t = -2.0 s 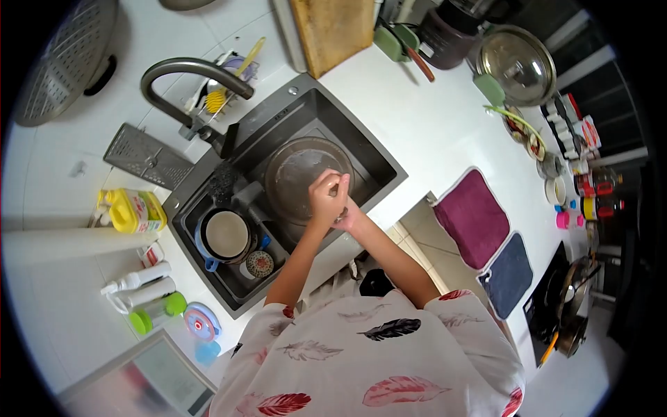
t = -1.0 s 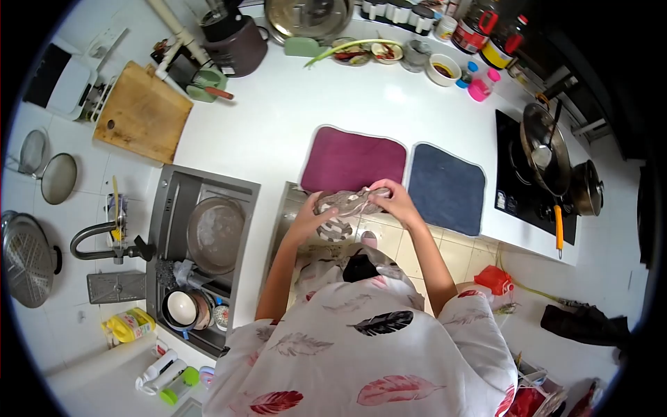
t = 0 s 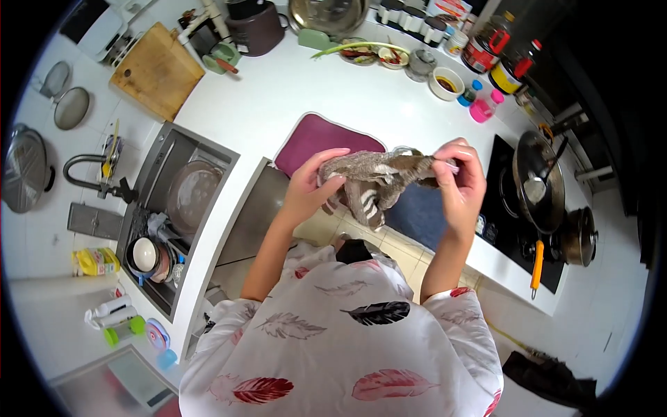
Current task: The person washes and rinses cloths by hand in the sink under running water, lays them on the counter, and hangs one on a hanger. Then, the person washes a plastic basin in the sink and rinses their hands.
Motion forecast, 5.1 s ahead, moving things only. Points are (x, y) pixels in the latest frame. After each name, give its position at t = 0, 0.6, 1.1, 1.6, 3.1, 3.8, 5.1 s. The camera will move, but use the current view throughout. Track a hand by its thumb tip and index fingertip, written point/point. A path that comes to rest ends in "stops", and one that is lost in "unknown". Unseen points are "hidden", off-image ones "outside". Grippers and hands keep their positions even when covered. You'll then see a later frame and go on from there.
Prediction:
brown and white striped cloth: (375, 177) (326, 168) (394, 240) (450, 343) outside (478, 402) (485, 411)
left hand: (340, 180)/(343, 152) (286, 172)/(280, 141) (373, 241)/(405, 214) (467, 345)/(457, 347) outside (488, 416)/(489, 409) (501, 401)/(505, 398)
right hand: (434, 163)/(440, 156) (388, 172)/(382, 137) (422, 281)/(430, 273) (452, 364)/(464, 361) outside outside outside

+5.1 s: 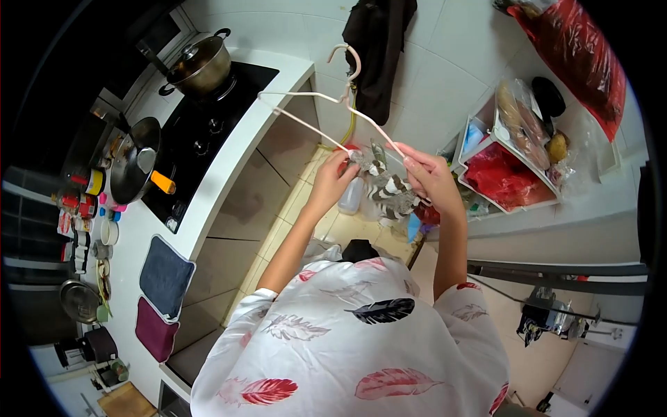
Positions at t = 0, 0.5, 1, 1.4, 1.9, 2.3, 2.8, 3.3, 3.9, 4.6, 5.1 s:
brown and white striped cloth: (387, 186) (322, 147) (334, 178) (317, 176) (328, 169) (382, 158) (439, 181) (435, 170) (398, 191) hidden hidden
pale pink clothes hanger: (344, 120) (384, 118) (346, 129) (357, 124) (380, 132) (437, 158) (459, 172) (459, 165) (423, 190) hidden hidden
translucent brown plastic basin: (126, 402) (126, 402) (126, 402) (126, 402) (126, 402) (126, 402) (126, 402) (126, 402) (126, 402) (126, 402) outside
left hand: (353, 166)/(351, 158) (259, 128)/(261, 125) (343, 139)/(347, 140) (282, 131)/(286, 138) (287, 125)/(292, 125) (353, 124)/(357, 125) (396, 154)/(401, 157) (402, 172)/(406, 176) (290, 235)/(293, 236) (213, 399)/(207, 397) (196, 414)/(192, 413)
right hand: (407, 159)/(394, 145) (450, 163)/(435, 150) (399, 160)/(386, 153) (423, 161)/(407, 156) (437, 176)/(426, 170) (467, 207)/(460, 200) (463, 204)/(457, 197) (451, 200)/(451, 195) (301, 229)/(299, 224) (189, 381)/(188, 382) (190, 398)/(190, 392)

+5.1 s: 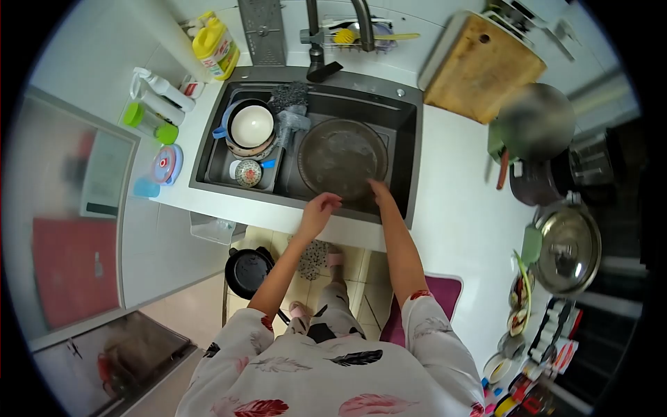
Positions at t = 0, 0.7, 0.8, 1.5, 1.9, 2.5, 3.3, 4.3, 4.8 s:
translucent brown plastic basin: (342, 158) (336, 142) (336, 142) (326, 142) (326, 139) (352, 135) (372, 132) (348, 162) (330, 175)
left hand: (329, 205)/(337, 200) (306, 193)/(313, 187) (303, 192)/(311, 185) (288, 169)/(296, 166) (254, 142)/(260, 140) (325, 79)/(330, 62) (320, 86)/(326, 69) (300, 119)/(307, 113) (279, 188)/(288, 186)
right hand: (367, 178)/(374, 178) (371, 154)/(376, 161) (371, 155)/(377, 159) (391, 174)/(393, 180) (360, 188)/(369, 193) (395, 159)/(393, 168) (363, 176)/(371, 181) (365, 192)/(371, 195) (352, 214)/(357, 205)

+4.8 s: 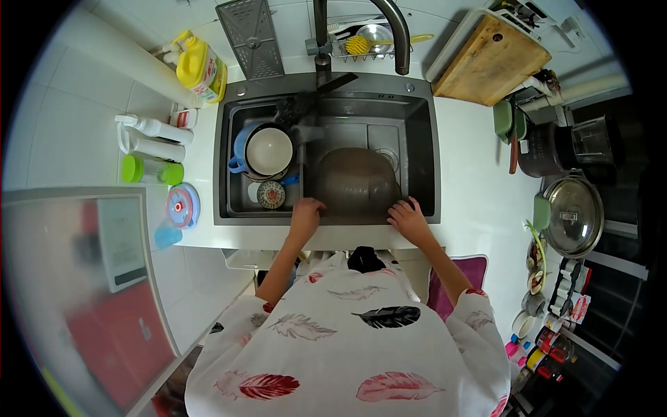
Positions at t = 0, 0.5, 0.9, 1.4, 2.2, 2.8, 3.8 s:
dark faucet lever: (338, 82) (338, 82) (339, 86) (340, 86) (346, 77) (382, 112) hidden
left hand: (314, 210)/(322, 206) (328, 185)/(328, 180) (363, 126)/(367, 129) (405, 95)/(407, 95) (345, 84)/(343, 85) (420, 277)/(429, 269) (363, 411)/(361, 412)
right hand: (389, 222)/(392, 213) (382, 173)/(380, 162) (349, 94)/(351, 75) (413, 101)/(398, 90) (407, 115)/(392, 112) (438, 283)/(441, 270) (351, 406)/(353, 409)

